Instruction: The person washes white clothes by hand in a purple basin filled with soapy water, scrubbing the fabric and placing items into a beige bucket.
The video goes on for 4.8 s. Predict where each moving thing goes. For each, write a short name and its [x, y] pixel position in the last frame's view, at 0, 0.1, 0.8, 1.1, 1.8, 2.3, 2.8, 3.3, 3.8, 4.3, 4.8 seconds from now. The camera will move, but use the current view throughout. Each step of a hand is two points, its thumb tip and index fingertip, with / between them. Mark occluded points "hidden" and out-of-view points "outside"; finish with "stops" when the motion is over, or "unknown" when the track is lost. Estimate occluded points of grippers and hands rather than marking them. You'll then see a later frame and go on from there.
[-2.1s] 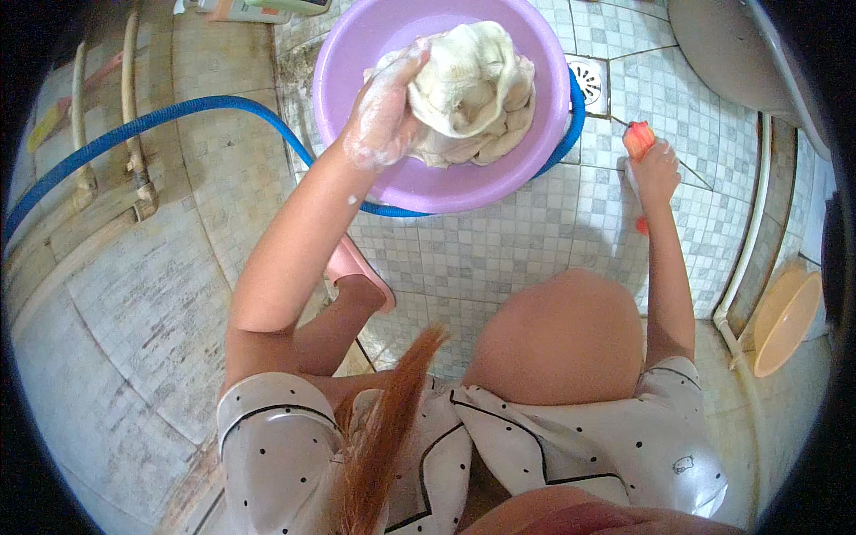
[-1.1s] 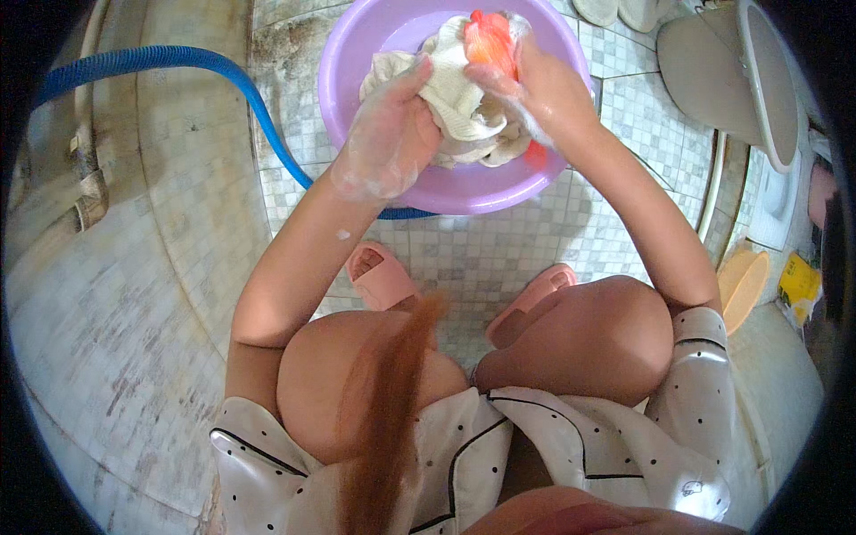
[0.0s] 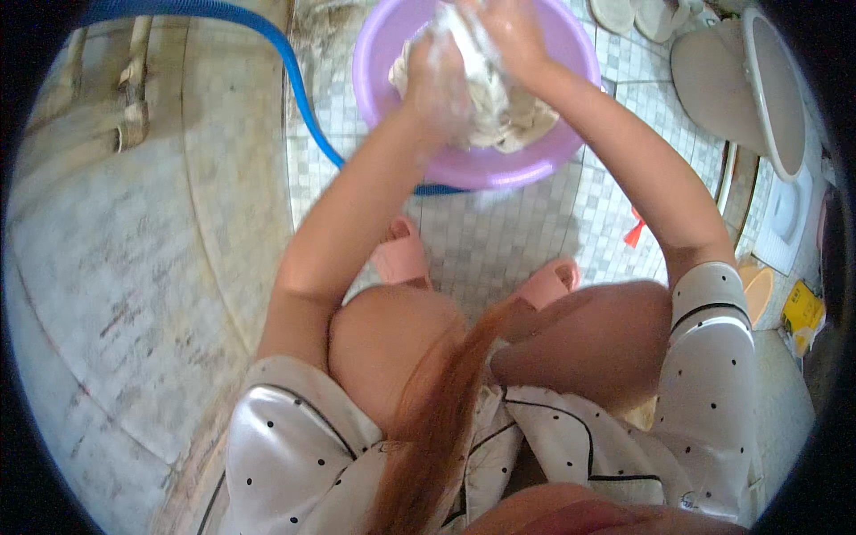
white garment: [481, 87] [469, 89] [483, 88] [486, 84] [480, 73] [483, 70] [469, 77] [466, 78] [467, 87] [481, 76] [463, 78]
left hand: [444, 30]/[462, 31] [434, 23]/[458, 18] [476, 41]/[488, 50] [477, 29]/[507, 51] [459, 19]/[481, 27] [449, 66]/[458, 63] [480, 54]/[479, 39] [453, 15]/[473, 40] [451, 33]/[467, 42] [464, 79]/[464, 65] [405, 56]/[419, 27]
right hand: [438, 34]/[453, 38] [430, 26]/[449, 35] [488, 37]/[495, 41] [499, 30]/[500, 51] [537, 19]/[522, 23] [552, 31]/outside [528, 29]/[510, 4] [451, 9]/[466, 45] [436, 18]/[454, 49] [523, 12]/[511, 10] [567, 18]/[572, 10]

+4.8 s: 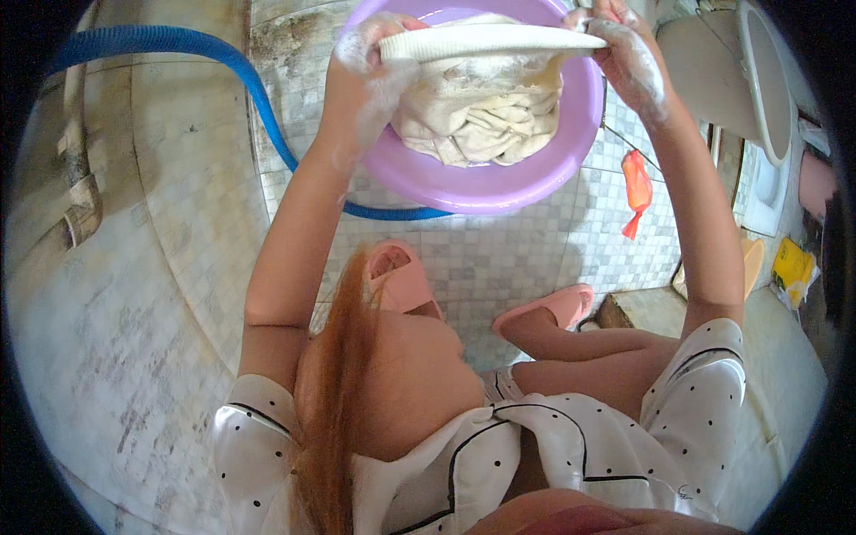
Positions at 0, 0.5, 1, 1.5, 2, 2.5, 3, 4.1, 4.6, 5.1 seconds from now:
white garment: [479, 94] [468, 95] [464, 93] [471, 94] [481, 96] [462, 100] [474, 90] [472, 73] [464, 88] [488, 100]
left hand: [411, 69]/[425, 34] [405, 61]/[421, 57] [448, 53]/[450, 46] [433, 65]/[428, 35] [433, 77]/[435, 43] [426, 48]/[441, 50] [434, 54]/[450, 69] [473, 96]/[455, 50] [480, 107]/[461, 43] [470, 77]/[463, 52]
right hand: [588, 25]/[595, 16] [492, 57]/[492, 58] [426, 15]/[434, 37] [471, 20]/[468, 37] [504, 28]/[480, 41] [451, 85]/[465, 76] [424, 112]/[440, 127] [423, 67]/[448, 92] [441, 61]/[458, 71] [500, 10]/[476, 23]

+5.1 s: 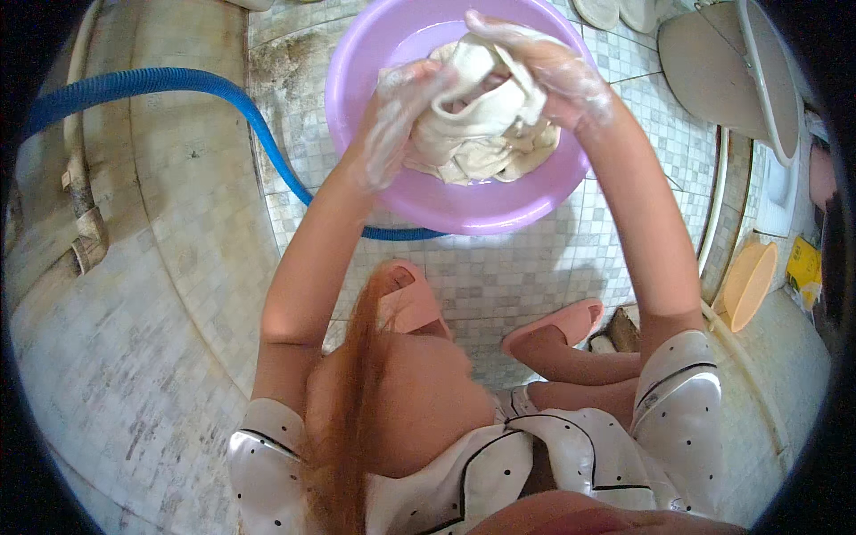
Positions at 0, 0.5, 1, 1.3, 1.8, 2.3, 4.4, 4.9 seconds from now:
white garment: [479, 118] [463, 114] [483, 116] [465, 120] [466, 120] [472, 117] [483, 95] [471, 123]
left hand: [459, 95]/[453, 68] [445, 63]/[447, 78] [468, 110]/[451, 92] [422, 93]/[397, 101] [403, 105]/[406, 60] [377, 102]/[394, 61] [448, 58]/[447, 65] [454, 58]/[449, 61]
right hand: [483, 22]/[461, 36] [442, 82]/[444, 87] [537, 17]/[516, 41] [504, 108]/[505, 71] [554, 82]/[537, 60] [585, 117]/[556, 94] [530, 51]/[524, 29] [475, 45]/[476, 40]

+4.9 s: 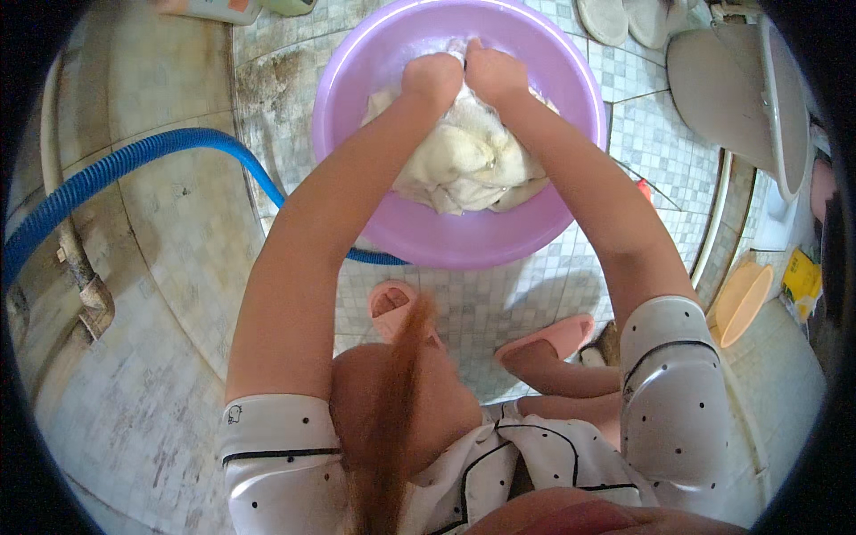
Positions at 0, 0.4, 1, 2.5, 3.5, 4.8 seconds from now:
white garment: [465, 144] [466, 149] [468, 144] [465, 148] [468, 165] [462, 147]
left hand: [450, 76]/[444, 78] [444, 74]/[434, 58] [453, 87]/[451, 60] [422, 120]/[425, 89] [383, 103]/[419, 134] [401, 81]/[406, 67]
right hand: [472, 61]/[472, 55] [468, 77]/[467, 62] [468, 83]/[462, 55] [493, 110]/[494, 85] [537, 113]/[524, 102] [498, 91]/[493, 72]

